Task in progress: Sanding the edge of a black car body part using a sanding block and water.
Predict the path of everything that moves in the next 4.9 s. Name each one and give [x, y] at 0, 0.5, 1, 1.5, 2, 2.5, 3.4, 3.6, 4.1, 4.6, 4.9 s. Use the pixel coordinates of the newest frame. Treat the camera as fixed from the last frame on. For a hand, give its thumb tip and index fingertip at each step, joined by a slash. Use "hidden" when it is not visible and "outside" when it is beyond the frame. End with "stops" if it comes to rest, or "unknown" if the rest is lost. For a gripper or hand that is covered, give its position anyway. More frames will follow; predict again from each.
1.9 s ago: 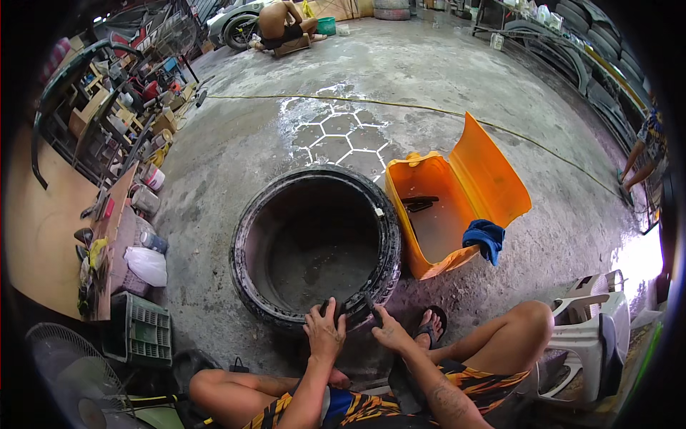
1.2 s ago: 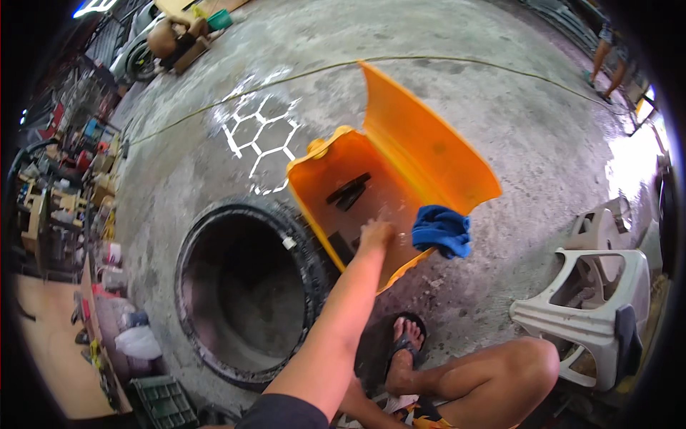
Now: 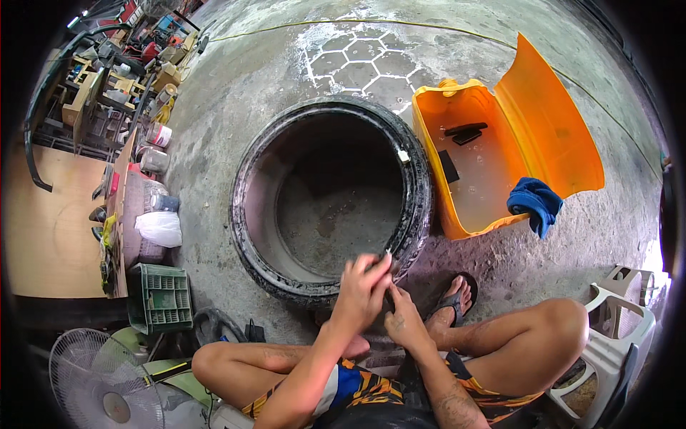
dark sanding block wrapped in sandpaper: [382, 267] [373, 263] [374, 288] [377, 260] [363, 281] [377, 269] [385, 257] [381, 284] [373, 250] [373, 289] [374, 287]
left hand: [385, 280]/[390, 256] [376, 272]/[376, 250] [379, 295]/[377, 269] [381, 279]/[379, 254] [368, 292]/[362, 268] [381, 283]/[380, 258] [390, 272]/[388, 248] [385, 300]/[382, 274] [378, 258]/[370, 239] [380, 299]/[374, 276] [381, 294]/[378, 271]

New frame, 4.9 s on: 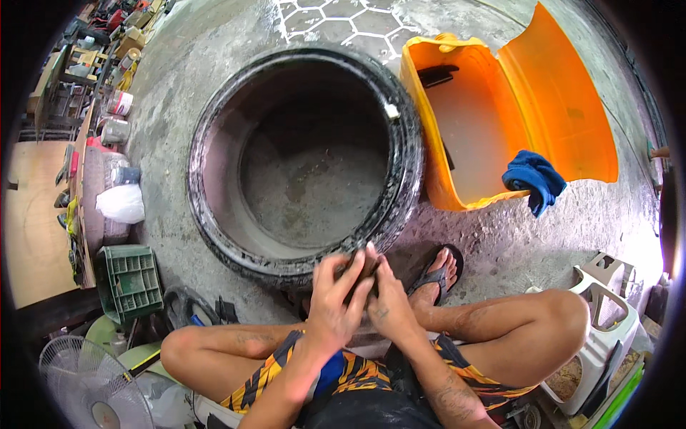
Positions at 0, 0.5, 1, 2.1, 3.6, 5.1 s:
dark sanding block wrapped in sandpaper: [361, 268] [359, 272] [364, 275] [354, 283] [376, 237] [340, 253]
left hand: [369, 277]/[365, 250] [368, 291]/[362, 260] [374, 291]/[367, 261] [358, 297]/[361, 273] [383, 252]/[379, 224] [350, 260]/[338, 233]
right hand: [372, 291]/[375, 250] [377, 292]/[376, 244] [370, 283]/[375, 250] [378, 290]/[380, 242] [370, 295]/[372, 249] [366, 298]/[359, 245]

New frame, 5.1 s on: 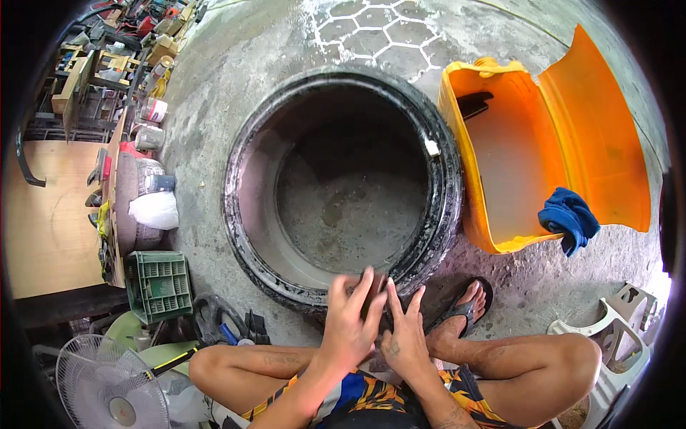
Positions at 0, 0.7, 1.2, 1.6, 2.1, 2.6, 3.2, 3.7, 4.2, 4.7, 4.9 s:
dark sanding block wrapped in sandpaper: [372, 291] [384, 246] [376, 279] [509, 177] [534, 199] [371, 278] [368, 275] [343, 292] [340, 308] [341, 312] [340, 316]
long black car body part: [406, 390] [401, 392] [389, 312] [378, 315] [382, 315] [389, 305] [410, 371] [419, 373] [414, 390] stops
left hand: [381, 298]/[371, 272] [388, 252]/[381, 225] [382, 289]/[380, 261] [512, 185]/[509, 164] [524, 202]/[516, 197] [375, 302]/[377, 272] [372, 292]/[370, 264] [350, 301]/[340, 270] [313, 300]/[332, 275] [312, 307]/[322, 287] [310, 307]/[320, 289]
right hand: [393, 330]/[391, 279] [390, 337]/[391, 285] [390, 335]/[391, 282] [376, 330]/[380, 284] [374, 320]/[388, 287] [381, 323]/[391, 274] [389, 325]/[398, 278] [392, 317]/[412, 273] [384, 312]/[400, 286] [355, 326]/[366, 314] [351, 331]/[367, 326]

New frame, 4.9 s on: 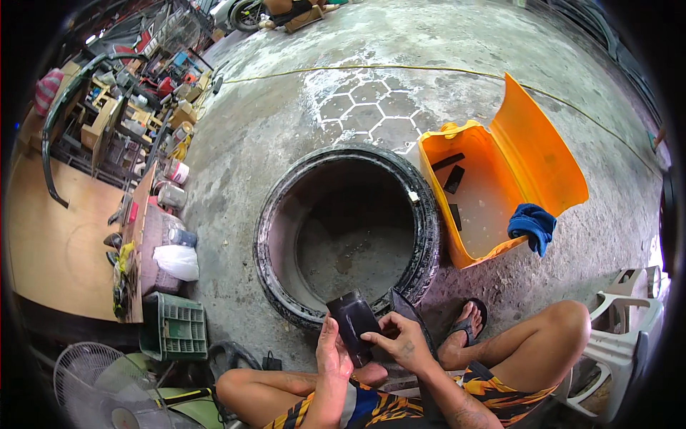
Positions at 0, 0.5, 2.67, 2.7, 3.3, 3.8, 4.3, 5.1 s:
dark sanding block wrapped in sandpaper: [356, 326] [376, 346] [364, 318] [363, 318] [378, 308] [395, 309] stops
long black car body part: [424, 382] [424, 382] [438, 380] [438, 379] [432, 382] [430, 389] [430, 389] [434, 394]
left hand: [332, 321]/[339, 309] [374, 346]/[375, 323] [374, 325]/[362, 304] [372, 326]/[362, 305] [386, 314]/[382, 294] [400, 320]/[399, 301] stops
right hand: [365, 334]/[378, 332] [378, 342]/[380, 332] [416, 333]/[413, 301] [415, 333]/[412, 301] [413, 336]/[407, 302] stops

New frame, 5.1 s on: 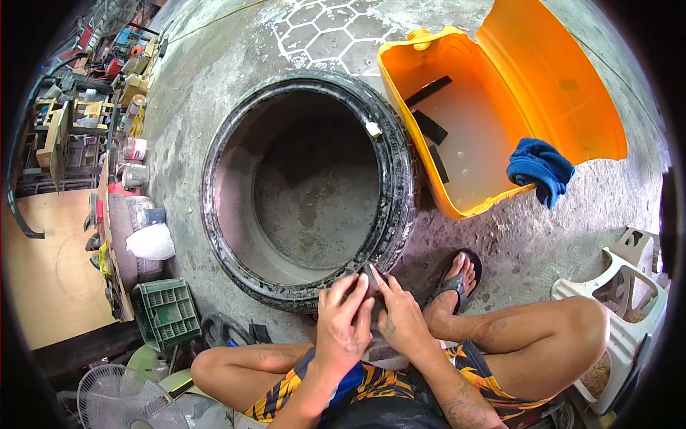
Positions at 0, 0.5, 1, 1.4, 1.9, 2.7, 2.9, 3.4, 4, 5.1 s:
dark sanding block wrapped in sandpaper: [363, 285] [364, 287] [361, 288] [364, 272] [360, 272] [362, 262] [362, 273] [323, 279] [350, 257] [324, 283]
long black car body part: [417, 378] [416, 376] [411, 375] [415, 369] [415, 369] [415, 368] [414, 371] [407, 374] [378, 297] [374, 297]
left hand: [368, 300]/[367, 278] [371, 300]/[367, 279] [368, 299]/[366, 277] [369, 288]/[365, 262] [364, 283]/[364, 260] [368, 271]/[361, 248] [368, 281]/[363, 258] [334, 284]/[320, 263] [357, 265]/[349, 242] [339, 290]/[337, 262]
right hand: [386, 307]/[374, 262] [384, 308]/[373, 264] [381, 309]/[369, 266] [388, 303]/[375, 258] [387, 306]/[376, 260] [389, 310]/[379, 264] [388, 311]/[379, 270] [383, 310]/[363, 269] [383, 323]/[372, 285] [384, 321]/[369, 278]

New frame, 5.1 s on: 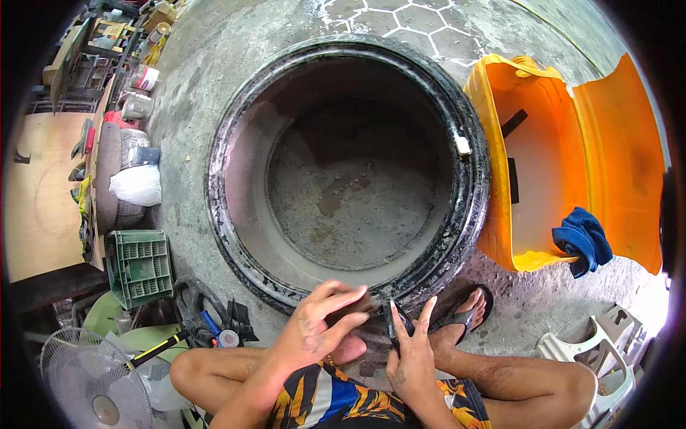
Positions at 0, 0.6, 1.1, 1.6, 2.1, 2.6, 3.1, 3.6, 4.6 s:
dark sanding block wrapped in sandpaper: [350, 307] [350, 310] [389, 290] [393, 286] [370, 299] [389, 282] [387, 298] [400, 270] hidden
left hand: [366, 318]/[371, 287] [362, 317]/[370, 289] [397, 298]/[399, 268] [403, 295]/[403, 266] [378, 311]/[383, 282] [398, 290]/[395, 260] [394, 309]/[393, 281] [407, 278]/[402, 247] [545, 229]/[540, 220]
right hand: [398, 351]/[394, 305] [399, 351]/[395, 304] [401, 349]/[397, 304] [399, 350]/[397, 305] [401, 348]/[396, 304] [398, 349]/[393, 302] [401, 348]/[399, 308] [398, 346]/[395, 304] [383, 342]/[384, 307]

